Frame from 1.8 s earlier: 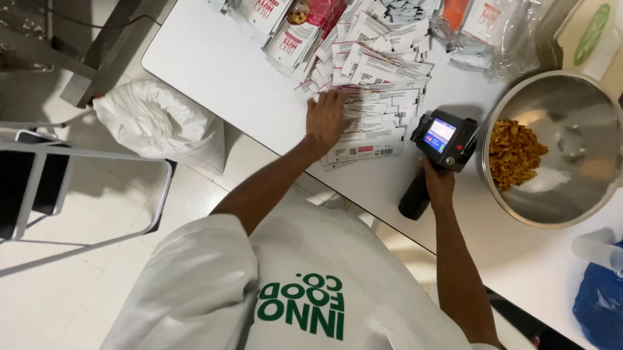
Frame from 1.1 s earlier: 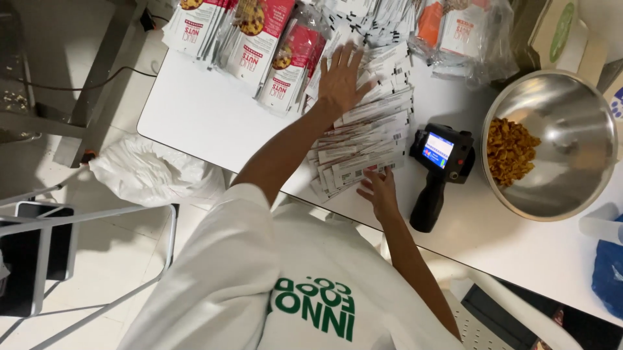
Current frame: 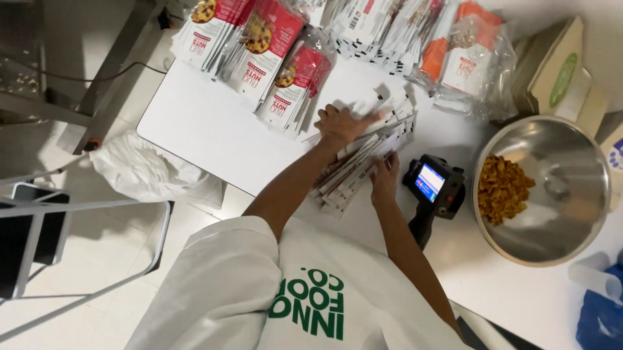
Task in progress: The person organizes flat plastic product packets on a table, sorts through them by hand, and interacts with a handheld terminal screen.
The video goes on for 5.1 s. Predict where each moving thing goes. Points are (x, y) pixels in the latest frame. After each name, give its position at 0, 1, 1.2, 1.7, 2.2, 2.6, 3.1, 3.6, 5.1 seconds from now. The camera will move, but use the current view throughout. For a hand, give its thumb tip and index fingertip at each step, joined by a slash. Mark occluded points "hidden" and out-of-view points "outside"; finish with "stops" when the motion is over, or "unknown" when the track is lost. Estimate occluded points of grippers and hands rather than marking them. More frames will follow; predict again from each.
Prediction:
bunch of red and white packets: (362, 151) (372, 167) (378, 159) (357, 183) (377, 175) (342, 197) (374, 188) (382, 181) (362, 178)
left hand: (388, 113)/(348, 111) (351, 218)/(343, 156) (363, 201)/(351, 163) (335, 116)/(356, 121) (379, 233)/(351, 173) (330, 214)/(337, 194) (384, 248)/(359, 198) (371, 240)/(363, 225) (367, 121)/(365, 119)
right hand: (373, 156)/(394, 152) (348, 211)/(361, 174) (366, 188)/(381, 162) (383, 181)/(356, 189) (386, 173)/(380, 165) (335, 236)/(341, 173) (375, 205)/(378, 181) (353, 204)/(374, 192) (351, 196)/(388, 141)

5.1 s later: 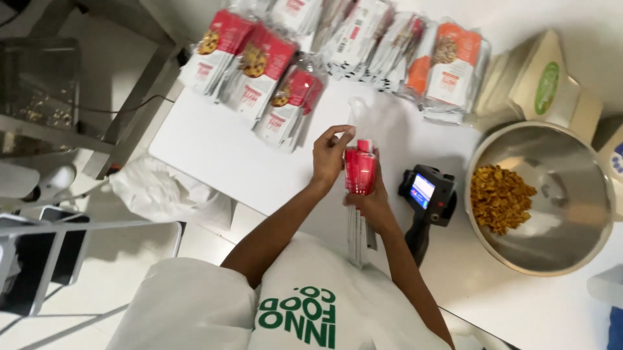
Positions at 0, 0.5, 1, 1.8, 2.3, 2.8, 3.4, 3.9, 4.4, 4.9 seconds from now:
black handheld printer with touchscreen: (427, 204) (427, 204) (427, 204) (427, 204) (427, 204) (427, 204) (427, 204) (427, 204) (440, 204) (437, 219)
bunch of red and white packets: (360, 190) (356, 195) (304, 82) (293, 97) stops
stack of orange and white packets: (452, 70) (452, 70) (452, 70) (417, 98) (350, 243) (346, 259) (343, 228) (332, 203) (357, 216) (366, 218)
clear plastic wrapper: hidden hidden hidden (416, 90) (348, 240) (339, 255) (349, 206) (431, 136) (428, 142) (428, 142)
left hand: (353, 132)/(353, 131) (349, 206)/(349, 193) (288, 117)/(260, 75) (368, 133)/(360, 97) (347, 232)/(341, 232) (338, 217)/(326, 228) (343, 218)/(333, 204) (311, 198)/(307, 191) (343, 211)/(330, 205) (396, 229)/(381, 212)
right hand: (335, 200)/(373, 149) (334, 212)/(354, 194) (322, 120)/(340, 110) (437, 133)/(431, 125) (359, 271)/(353, 238) (362, 287)/(349, 258) (368, 261)/(361, 211) (425, 169)/(477, 111) (423, 222)/(427, 228) (405, 234)/(404, 229)

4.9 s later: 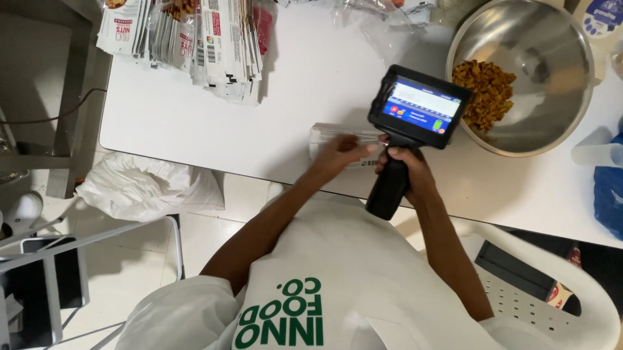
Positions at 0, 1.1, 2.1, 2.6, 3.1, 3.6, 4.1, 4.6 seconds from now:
black handheld printer with touchscreen: (413, 122) (368, 132) stops
stack of orange and white packets: (343, 146) (313, 144) stops
left hand: (375, 145)/(356, 137) (375, 144)/(365, 133) (377, 139)/(363, 128) (377, 139)/(366, 128) (380, 144)/(367, 135) (375, 147)/(365, 137) (374, 147)/(365, 138) (375, 143)/(368, 132)
right hand: (385, 148)/(383, 145) (408, 141)/(402, 136) (387, 133)/(379, 128) (396, 127)/(388, 122) (378, 118)/(371, 111) (372, 113)/(366, 108) (373, 112)/(366, 108) (401, 125)/(393, 121)

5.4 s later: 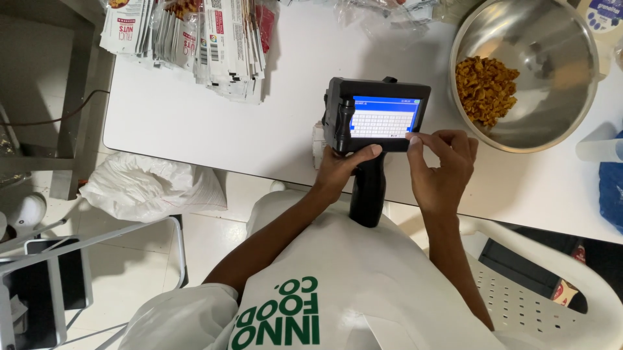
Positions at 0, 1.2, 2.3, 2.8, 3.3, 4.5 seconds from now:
black handheld printer with touchscreen: (375, 130) (374, 130) (375, 132) (374, 131) (374, 131) (452, 147)
left hand: (380, 144)/(372, 133) (378, 145)/(370, 135) (384, 144)/(373, 135) (383, 142)/(370, 135) (383, 142)/(371, 134) (338, 175)/(354, 127)
right hand: (417, 139)/(411, 137) (377, 142)/(369, 138) (421, 144)/(413, 140) (418, 142)/(411, 140) (422, 138)/(416, 136) (418, 179)/(411, 162)

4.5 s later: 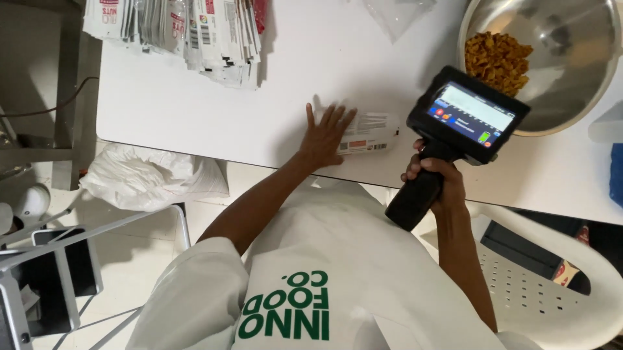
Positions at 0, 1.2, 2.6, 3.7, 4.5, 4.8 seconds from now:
black handheld printer with touchscreen: (459, 129) (385, 146) (399, 133) (400, 129) (384, 131) (420, 133)
single orange and white packet: hidden hidden hidden hidden (340, 124) (353, 118)
left hand: (339, 160)/(355, 109) (336, 128)/(334, 112) (332, 123)/(330, 114) (333, 127)/(330, 120) (333, 133)/(330, 121) (337, 131)/(335, 126)
right hand: (422, 164)/(415, 146) (368, 172)/(368, 176) (383, 160)/(385, 165) (385, 158)/(389, 160) (371, 161)/(377, 161) (399, 159)/(403, 165)

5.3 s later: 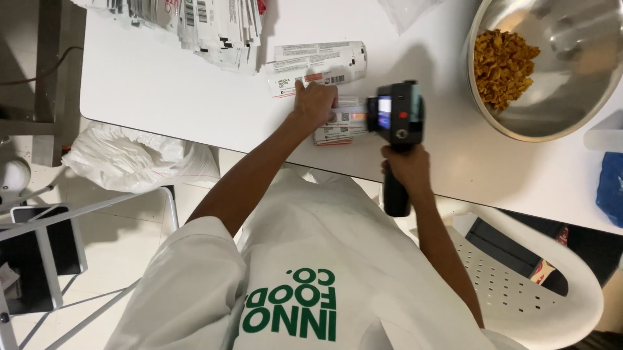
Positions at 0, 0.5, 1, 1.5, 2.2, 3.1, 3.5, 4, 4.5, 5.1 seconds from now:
black handheld printer with touchscreen: (398, 124) (388, 132) (388, 124) (399, 127) (432, 130) (385, 120) (414, 128) (426, 131) (415, 125) (424, 130)
single orange and white packet: (347, 112) (314, 75) hidden hidden hidden hidden hidden hidden hidden hidden
single orange and white packet: hidden (343, 118) (320, 68) hidden hidden hidden hidden hidden hidden hidden
single orange and white packet: hidden hidden (340, 115) (328, 69) (325, 67) hidden hidden hidden hidden hidden
single orange and white packet: hidden hidden hidden hidden hidden (339, 116) (331, 73) (320, 64) hidden hidden
single orange and white packet: hidden hidden hidden hidden hidden hidden hidden (357, 112) (311, 77) hidden
single orange and white packet: hidden hidden hidden hidden hidden hidden hidden hidden (354, 113) (317, 75)
left hand: (336, 117)/(334, 107) (330, 130)/(328, 119) (331, 117)/(330, 106) (333, 117)/(327, 100) (324, 119)/(323, 110) (328, 120)/(328, 110) (312, 95)/(308, 81) (333, 127)/(329, 121) (333, 120)/(332, 113) (336, 127)/(333, 123)
right hand: (382, 154)/(384, 157) (375, 161)/(378, 164) (371, 155)/(375, 157) (381, 157)/(386, 159) (408, 159)/(413, 162) (369, 153)/(374, 154) (394, 158)/(398, 161) (402, 162)/(411, 163) (398, 155)/(402, 159) (402, 158)/(405, 163)

